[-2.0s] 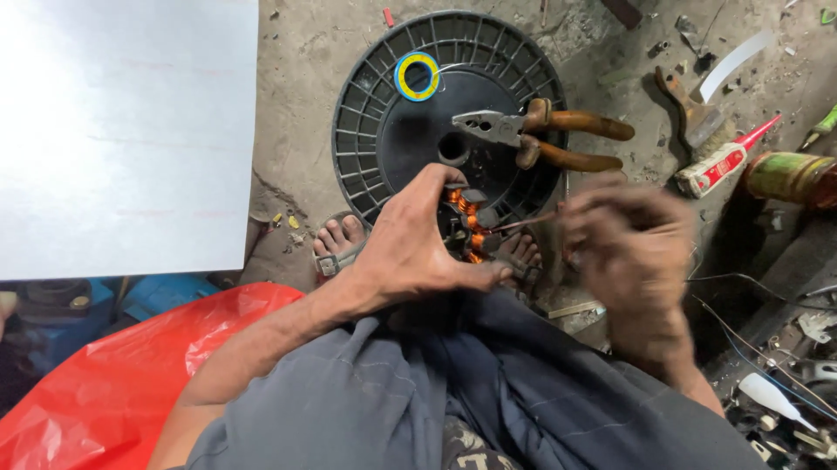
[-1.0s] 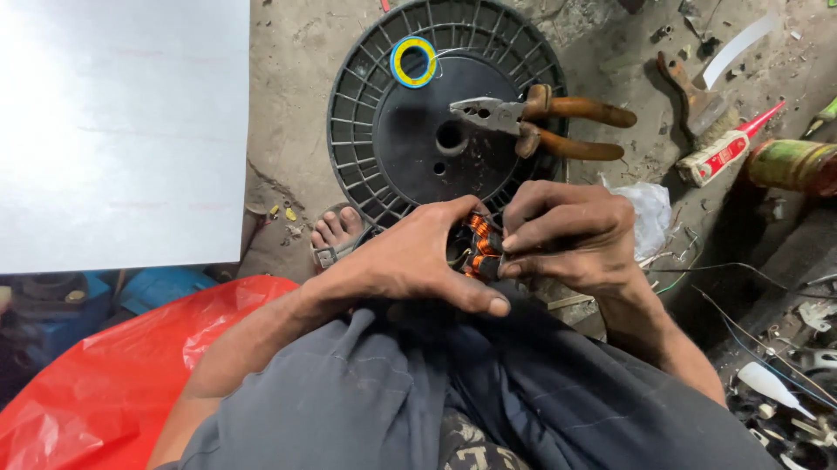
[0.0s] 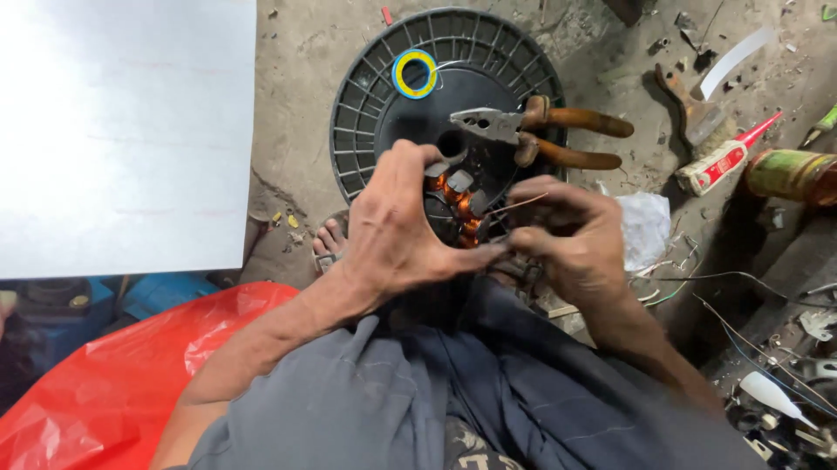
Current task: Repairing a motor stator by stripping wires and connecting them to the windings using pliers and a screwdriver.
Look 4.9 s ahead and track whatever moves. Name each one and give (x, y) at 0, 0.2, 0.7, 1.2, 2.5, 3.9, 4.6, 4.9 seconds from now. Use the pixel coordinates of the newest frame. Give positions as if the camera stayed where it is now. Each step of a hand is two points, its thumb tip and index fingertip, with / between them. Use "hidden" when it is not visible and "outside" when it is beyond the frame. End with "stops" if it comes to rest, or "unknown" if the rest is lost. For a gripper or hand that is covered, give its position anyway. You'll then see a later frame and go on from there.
motor stator with copper windings: (454, 206) (455, 204) (443, 189) (448, 195) (460, 223) (460, 283) (482, 251) (480, 244)
left hand: (502, 242)/(442, 160) (502, 226)/(437, 157) (491, 208)/(419, 148) (483, 201)/(424, 148) (495, 267)/(460, 200) (487, 272)/(479, 276) (499, 287)/(498, 257) (510, 298)/(488, 239)
right hand: (517, 235)/(524, 195) (490, 226)/(497, 201) (534, 221)/(518, 200) (528, 204)/(518, 189) (505, 236)/(495, 226) (512, 271)/(505, 259) (543, 240)/(537, 218) (505, 258)/(513, 232)

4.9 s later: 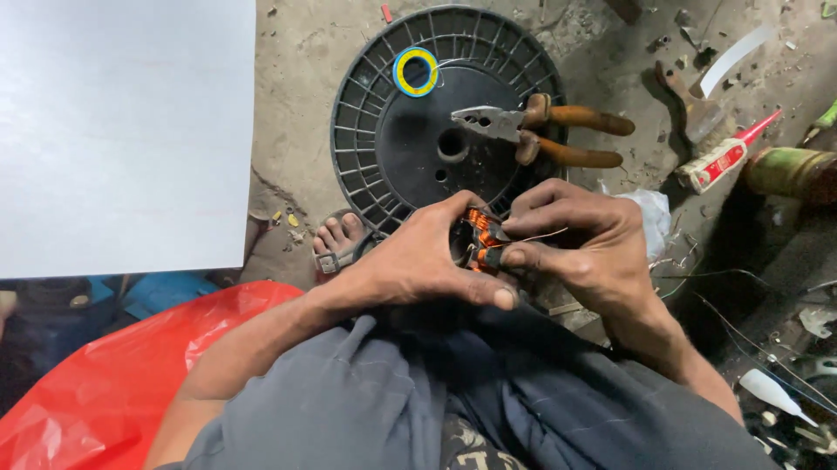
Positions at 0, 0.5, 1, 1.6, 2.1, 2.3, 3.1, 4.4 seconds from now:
motor stator with copper windings: (479, 242) (462, 206) (458, 218) (463, 234) (413, 218) (427, 225) (465, 281) (454, 280)
left hand: (509, 295)/(487, 236) (512, 247)/(454, 160) (501, 235)/(448, 167) (507, 272)/(461, 185) (383, 148)/(477, 203) (404, 150)/(465, 206) (483, 204)/(517, 298) (482, 217)/(507, 324)
right hand: (504, 255)/(512, 229) (530, 240)/(535, 201) (593, 234)/(617, 202) (552, 290)/(555, 263) (510, 286)/(506, 278) (466, 272)/(470, 232) (516, 252)/(503, 236) (571, 233)/(551, 207)

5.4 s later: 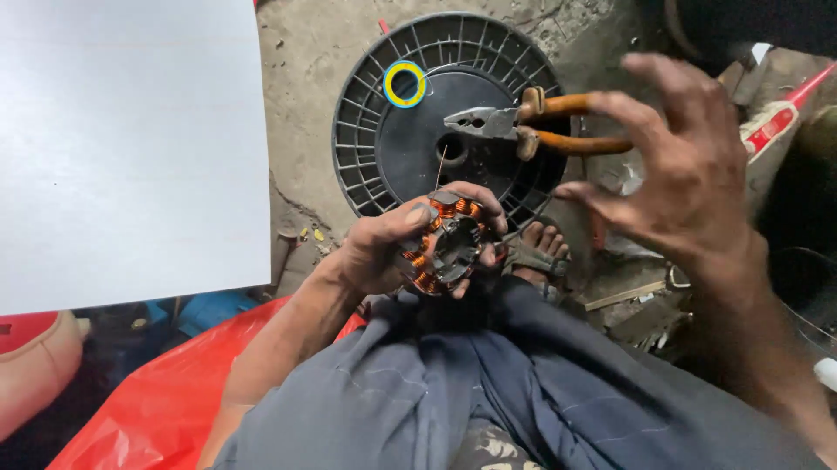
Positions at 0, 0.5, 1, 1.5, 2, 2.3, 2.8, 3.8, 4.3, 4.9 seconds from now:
motor stator with copper windings: (445, 243) (439, 233) (435, 210) (439, 210) (435, 201) (435, 202) (425, 212) (425, 235) (401, 217) (434, 227)
orange-handled combination pliers: (519, 124) (578, 133) (621, 217) (586, 216) (608, 217) (602, 226) (603, 232) (583, 236) (548, 183) (487, 178)
left hand: (424, 220)/(495, 208) (413, 227)/(491, 201) (476, 246)/(444, 159) (477, 264)/(456, 167) (479, 239)/(443, 152) (478, 241)/(444, 155) (454, 266)/(445, 165) (422, 301)/(471, 191) (376, 237)/(452, 143) (432, 284)/(472, 154)
right hand: (557, 199)/(594, 122) (599, 184)/(608, 139) (676, 265)/(615, 168) (641, 255)/(574, 178) (640, 254)/(595, 173) (617, 246)/(585, 178) (633, 257)/(595, 202) (626, 254)/(566, 204) (560, 233)/(543, 156) (473, 249)/(479, 247)

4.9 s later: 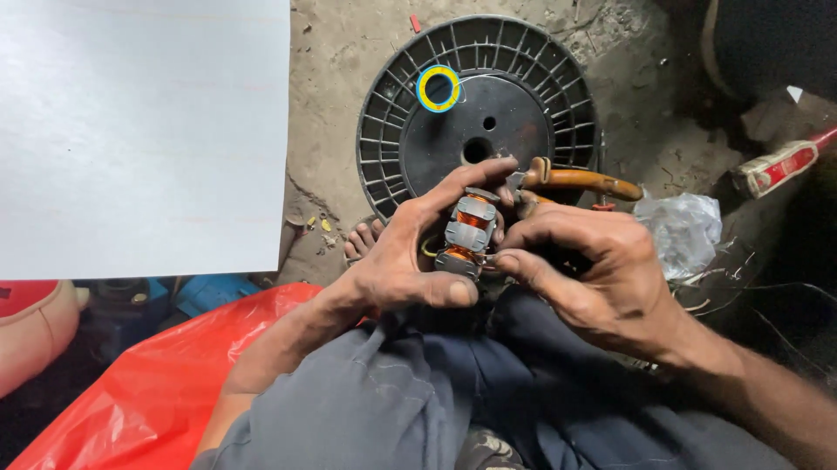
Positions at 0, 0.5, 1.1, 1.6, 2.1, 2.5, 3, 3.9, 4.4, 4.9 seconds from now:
motor stator with copper windings: (468, 234) (471, 239) (478, 251) (464, 254) (469, 254) (470, 242) (429, 201) (438, 222) (445, 229) (447, 232)
red-handled snips: hidden hidden hidden hidden hidden hidden hidden (630, 293) (563, 272) (554, 276)
left hand: (468, 294)/(510, 162) (478, 296)/(510, 179) (473, 319)/(521, 200) (466, 245)/(507, 249) (472, 218)/(509, 255) (469, 246)/(520, 206) (446, 260)/(438, 155) (473, 278)/(425, 179) (486, 259)/(433, 209) (484, 262)/(433, 219)
right hand: (502, 258)/(507, 257) (505, 253)/(518, 262) (506, 262)/(515, 265) (511, 249)/(516, 240) (515, 234)/(521, 234) (518, 260)/(517, 247) (523, 294)/(521, 284) (632, 326)/(650, 314) (572, 301)/(610, 268) (569, 317)/(584, 283)

